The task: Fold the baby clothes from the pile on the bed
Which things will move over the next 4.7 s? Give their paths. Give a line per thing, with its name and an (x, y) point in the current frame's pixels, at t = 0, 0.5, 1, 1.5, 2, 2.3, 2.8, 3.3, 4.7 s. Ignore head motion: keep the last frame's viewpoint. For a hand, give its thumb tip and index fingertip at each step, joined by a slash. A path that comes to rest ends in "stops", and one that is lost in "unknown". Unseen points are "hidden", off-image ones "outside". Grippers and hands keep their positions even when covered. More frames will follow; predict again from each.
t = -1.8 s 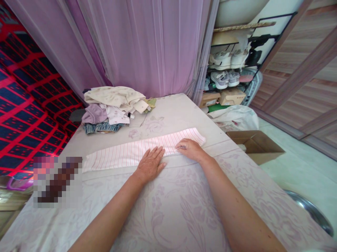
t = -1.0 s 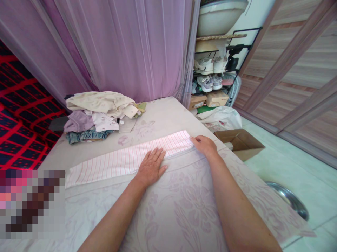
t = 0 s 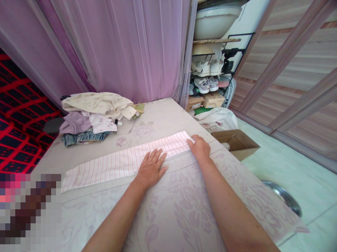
left hand: (166, 167)/(166, 154) (167, 168)/(167, 155) (168, 168)/(166, 154) (130, 175)/(131, 168) (128, 174)/(129, 175) (130, 174)/(130, 171) (130, 182)/(138, 173) (130, 180)/(133, 178) (129, 179)/(136, 175)
right hand: (189, 139)/(192, 137) (170, 145)/(169, 138) (168, 144)/(167, 137) (167, 148)/(165, 143) (138, 170)/(136, 169) (137, 168)/(137, 168) (139, 165)/(137, 166) (141, 169)/(136, 172) (135, 158)/(134, 148)

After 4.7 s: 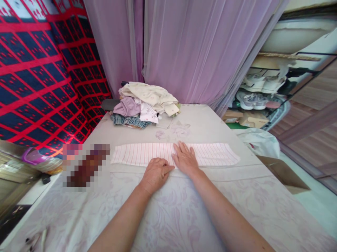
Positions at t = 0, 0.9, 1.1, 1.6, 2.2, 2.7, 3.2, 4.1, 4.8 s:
left hand: (169, 171)/(175, 169) (141, 155)/(137, 148) (142, 155)/(137, 148) (142, 154)/(136, 147) (141, 154)/(135, 147) (141, 154)/(135, 147) (141, 154)/(136, 147) (141, 154)/(136, 147) (140, 152)/(137, 147)
right hand: (174, 152)/(173, 143) (174, 152)/(174, 144) (171, 155)/(171, 147) (185, 152)/(185, 144) (204, 151)/(203, 145) (213, 148)/(213, 143) (205, 148)/(205, 143) (198, 142)/(195, 144) (197, 145)/(193, 143)

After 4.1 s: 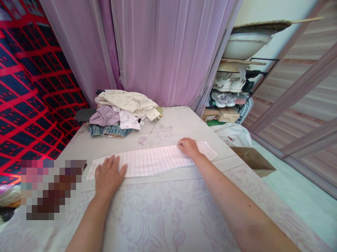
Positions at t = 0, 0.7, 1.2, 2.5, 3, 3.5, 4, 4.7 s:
pink striped baby pants: (152, 160) (153, 159) (158, 160) (160, 158) (157, 159) (159, 159) (158, 158) (158, 156)
left hand: (123, 166)/(118, 158) (121, 163)/(119, 158) (138, 154)/(140, 152) (171, 164)/(167, 152) (170, 164)/(167, 152) (152, 175)/(153, 173) (159, 172)/(158, 170) (163, 167)/(160, 168)
right hand: (180, 144)/(178, 147) (179, 148)/(175, 146) (177, 155)/(174, 151) (177, 154)/(174, 149) (189, 150)/(189, 144) (185, 156)/(181, 155) (180, 162)/(177, 163) (179, 162)/(179, 158)

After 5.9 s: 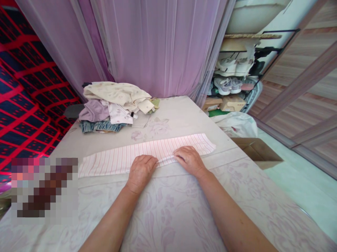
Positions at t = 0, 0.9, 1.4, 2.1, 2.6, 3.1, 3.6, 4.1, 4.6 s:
left hand: (157, 163)/(156, 162) (164, 174)/(166, 161) stops
right hand: (174, 156)/(174, 157) (175, 157)/(174, 158) (188, 146)/(186, 148) (180, 153)/(181, 157) (192, 147)/(192, 150) (210, 145)/(211, 143) (201, 144)/(197, 139) (184, 151)/(183, 144) (189, 147)/(188, 143)

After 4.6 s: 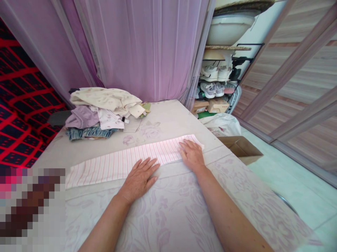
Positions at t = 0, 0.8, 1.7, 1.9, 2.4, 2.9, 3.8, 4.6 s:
right hand: (180, 148)/(179, 144) (186, 148)/(184, 146) (177, 143)/(178, 136) (177, 144)/(178, 138) (164, 151)/(164, 143) (155, 155)/(156, 146) (160, 155)/(160, 148) (161, 155)/(160, 149)

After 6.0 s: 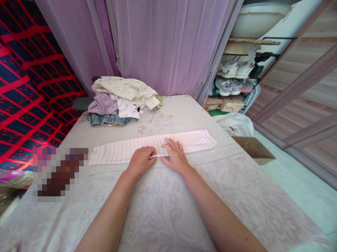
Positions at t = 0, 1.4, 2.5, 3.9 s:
left hand: (154, 157)/(155, 157) (149, 158)/(151, 159) (158, 155)/(158, 146) (160, 156)/(161, 150)
right hand: (162, 156)/(161, 148) (163, 156)/(161, 157) (166, 155)/(161, 154) (201, 156)/(203, 147)

